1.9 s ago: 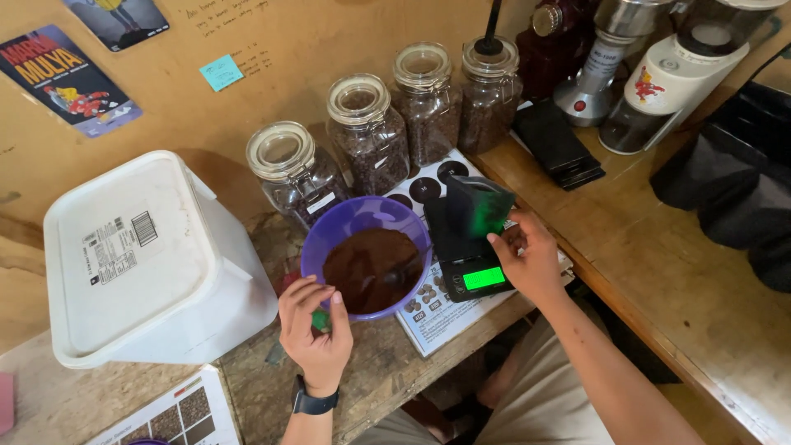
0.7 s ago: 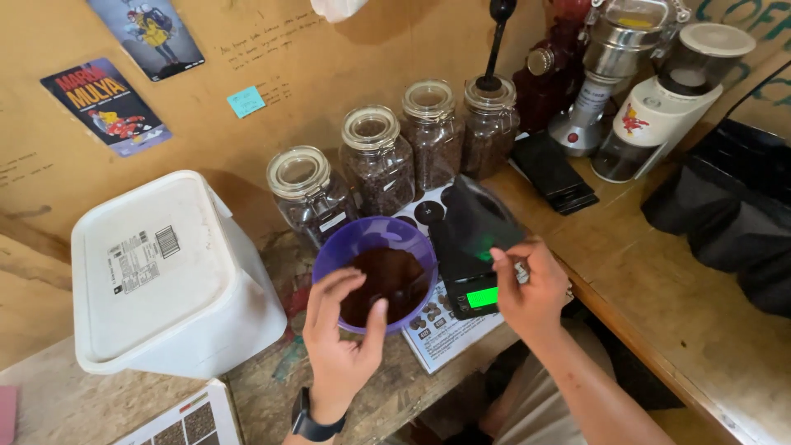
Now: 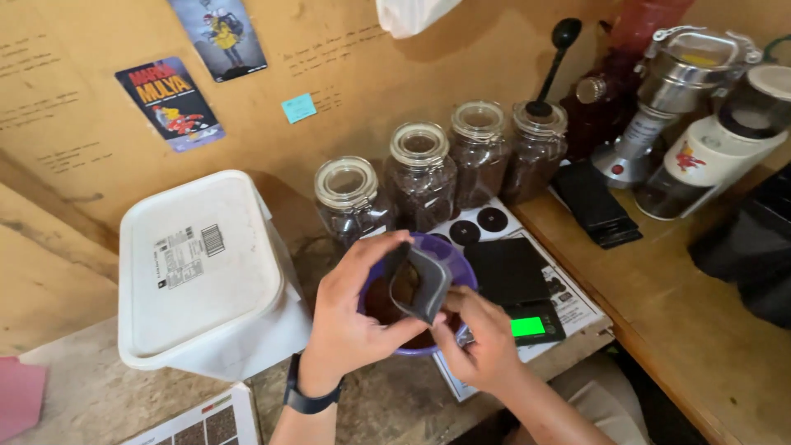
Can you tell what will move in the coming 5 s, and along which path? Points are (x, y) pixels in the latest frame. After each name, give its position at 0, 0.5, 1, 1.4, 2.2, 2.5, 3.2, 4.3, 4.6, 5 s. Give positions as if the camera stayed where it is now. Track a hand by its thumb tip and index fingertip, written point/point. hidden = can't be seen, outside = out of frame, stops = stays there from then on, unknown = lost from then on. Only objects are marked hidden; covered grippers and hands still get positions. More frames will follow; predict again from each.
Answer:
black coffee pouch: (418, 282) (396, 287) (380, 278) (397, 281) (401, 277) (408, 279) (392, 275) (491, 272) (538, 238) (517, 249)
small black spoon: hidden hidden (454, 271) (446, 278) (445, 271) (447, 269) (457, 265) (435, 308) stops
left hand: (436, 312)/(406, 238) (401, 300)/(401, 254) (387, 307)/(385, 242) (402, 307)/(401, 245) (406, 308)/(405, 241) (413, 311)/(410, 243) (399, 307)/(393, 239) (491, 339)/(434, 231) (463, 304)/(410, 217) (449, 293)/(396, 210)
right hand: (438, 318)/(437, 311) (468, 299)/(465, 307) (510, 279)/(500, 270) (508, 297)/(481, 281) (483, 271)/(477, 264) (473, 283)/(468, 267) (511, 270)/(508, 260) (476, 309)/(489, 302) (514, 270)/(532, 277) (503, 278)/(522, 266)

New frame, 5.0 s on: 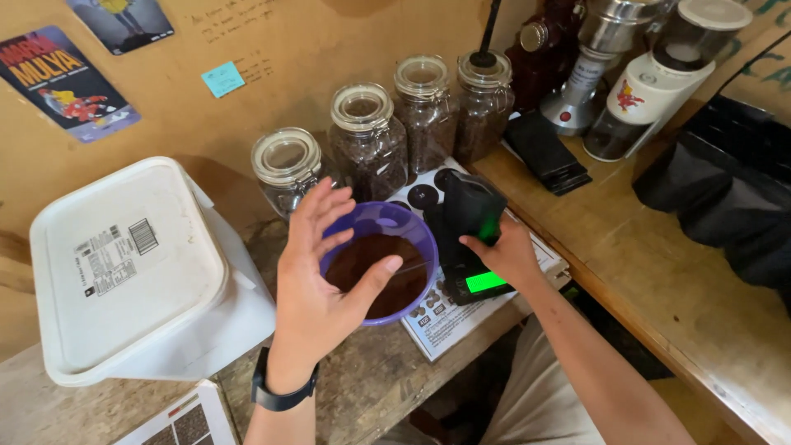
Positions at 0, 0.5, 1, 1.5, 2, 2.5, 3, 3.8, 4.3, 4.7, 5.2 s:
black coffee pouch: (472, 208) (472, 207) (472, 207) (473, 209) (469, 294) (406, 347) (411, 343) (403, 346) (415, 344) (414, 331) (416, 350)
left hand: (394, 259)/(327, 179) (387, 257)/(324, 179) (389, 255)/(327, 180) (392, 253)/(331, 179) (425, 317)/(405, 263) (401, 373)/(382, 379) (400, 376)/(390, 371) (413, 374)/(394, 345) (413, 368)/(393, 339) (416, 362)/(398, 344) (411, 351)/(405, 338)
right hand: (462, 238)/(479, 224) (463, 237)/(483, 209) (464, 237)/(485, 207) (468, 236)/(483, 234) (472, 323)/(471, 308) (418, 360)/(418, 343) (428, 361)/(421, 347) (427, 360)/(424, 328) (428, 358)/(421, 325) (429, 353)/(430, 331) (440, 333)/(432, 324)

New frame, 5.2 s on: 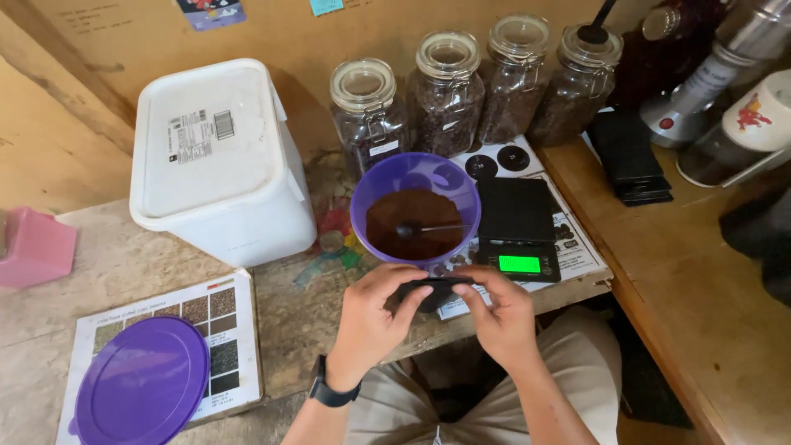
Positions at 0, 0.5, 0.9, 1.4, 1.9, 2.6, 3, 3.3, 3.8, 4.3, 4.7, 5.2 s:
black coffee pouch: (433, 293) (450, 303) (458, 308) (503, 325) (602, 310) (742, 273) (743, 226) (756, 222) stops
black coffee pouch: (625, 151) (625, 151) (625, 151) (625, 151) (625, 151) (625, 151) (625, 151) (625, 151) (625, 151) (620, 146) (655, 148) (662, 173)
left hand: (428, 289)/(426, 276) (438, 288)/(447, 293) (448, 296)/(430, 301) (480, 315)/(465, 306) (606, 337)/(593, 271) (759, 309)/(713, 232) (761, 259)/(730, 186) (761, 263)/(728, 189) (637, 167)/(647, 151) (634, 164)/(615, 168) (642, 115)/(636, 118) (631, 147)/(621, 163)
right hand: (460, 287)/(455, 276) (457, 295)/(454, 291) (480, 291)/(472, 297) (534, 302)/(528, 313) (674, 318)/(661, 316) (790, 286)/outside (728, 288)/(751, 285) (725, 284)/(749, 280) (716, 281)/(740, 275) (718, 281)/(741, 275) (715, 284)/(739, 277) (718, 294)/(733, 286)

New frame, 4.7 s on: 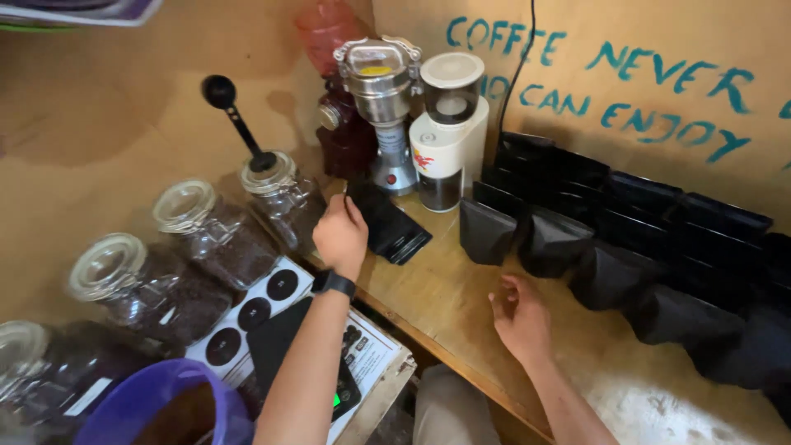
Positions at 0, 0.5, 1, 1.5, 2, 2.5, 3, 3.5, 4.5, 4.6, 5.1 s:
black coffee pouch: (377, 218) (298, 310) (98, 433) outside outside outside outside outside outside outside outside
left hand: (347, 201)/(347, 203) (242, 315)/(257, 325) outside outside outside outside outside outside outside outside outside/(4, 440)
right hand: (492, 296)/(505, 278) (505, 297)/(511, 282) (511, 291)/(519, 282) (406, 372)/(371, 320) outside outside outside outside outside outside outside

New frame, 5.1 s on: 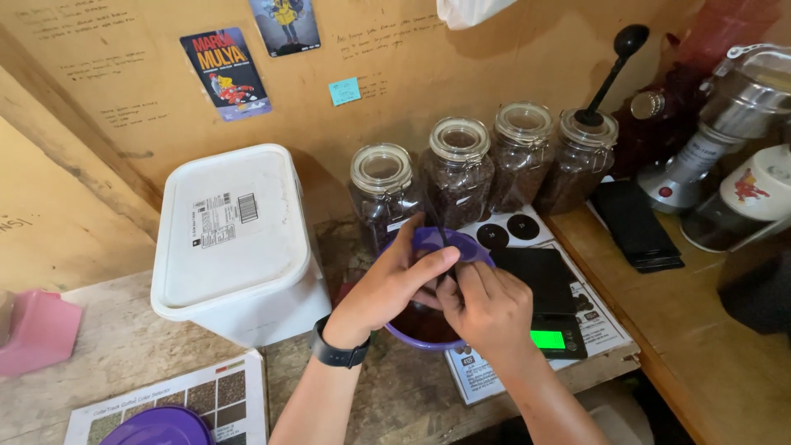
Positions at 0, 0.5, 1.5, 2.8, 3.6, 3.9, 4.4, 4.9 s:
small black spoon: (435, 304) (435, 304) (435, 304) (435, 304) (435, 302) (435, 301) (433, 294) (431, 288)
black coffee pouch: (435, 229) (426, 204) (429, 221) (421, 227) (422, 206) (370, 182) (353, 178) (351, 179)
left hand: (455, 250)/(424, 217) (458, 246)/(417, 202) (379, 200)/(370, 181) (431, 228)/(414, 208) (467, 255)/(429, 227) (422, 231)/(391, 200) (414, 230)/(380, 196) (412, 226)/(380, 195)
right hand: (455, 273)/(463, 283) (468, 269)/(470, 268) (463, 266)/(467, 285) (442, 284)/(443, 257) (443, 288)/(455, 259) (445, 284)/(441, 271) (471, 272)/(473, 284) (439, 282)/(430, 285)

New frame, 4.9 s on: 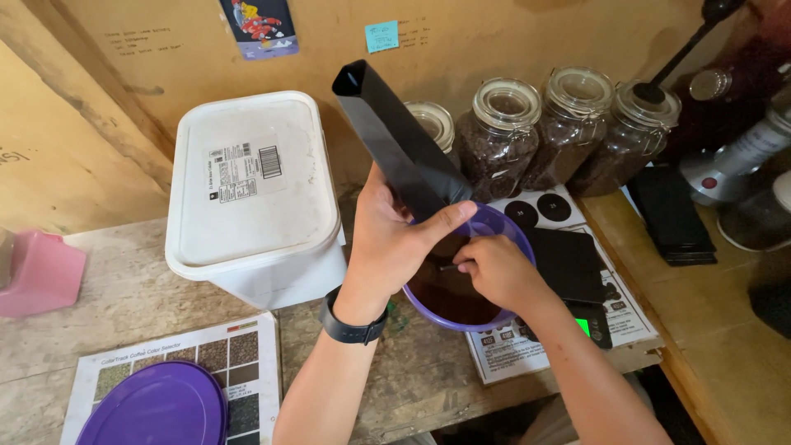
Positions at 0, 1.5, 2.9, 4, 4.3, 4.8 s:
small black spoon: (450, 266) (491, 262) hidden (516, 271) (501, 259) (494, 260)
black coffee pouch: (402, 146) (412, 224) (403, 228) (402, 230) (408, 234) (408, 237)
left hand: (468, 207)/(431, 166) (468, 243)/(441, 219) (453, 243)/(449, 220) (456, 241)/(443, 217) (458, 243)/(448, 227) (442, 237)/(448, 229)
right hand: (467, 263)/(456, 265) (497, 263)/(489, 261) (472, 266)/(468, 270) (551, 275)/(538, 269) (516, 267)/(509, 263) (536, 282)/(513, 276)

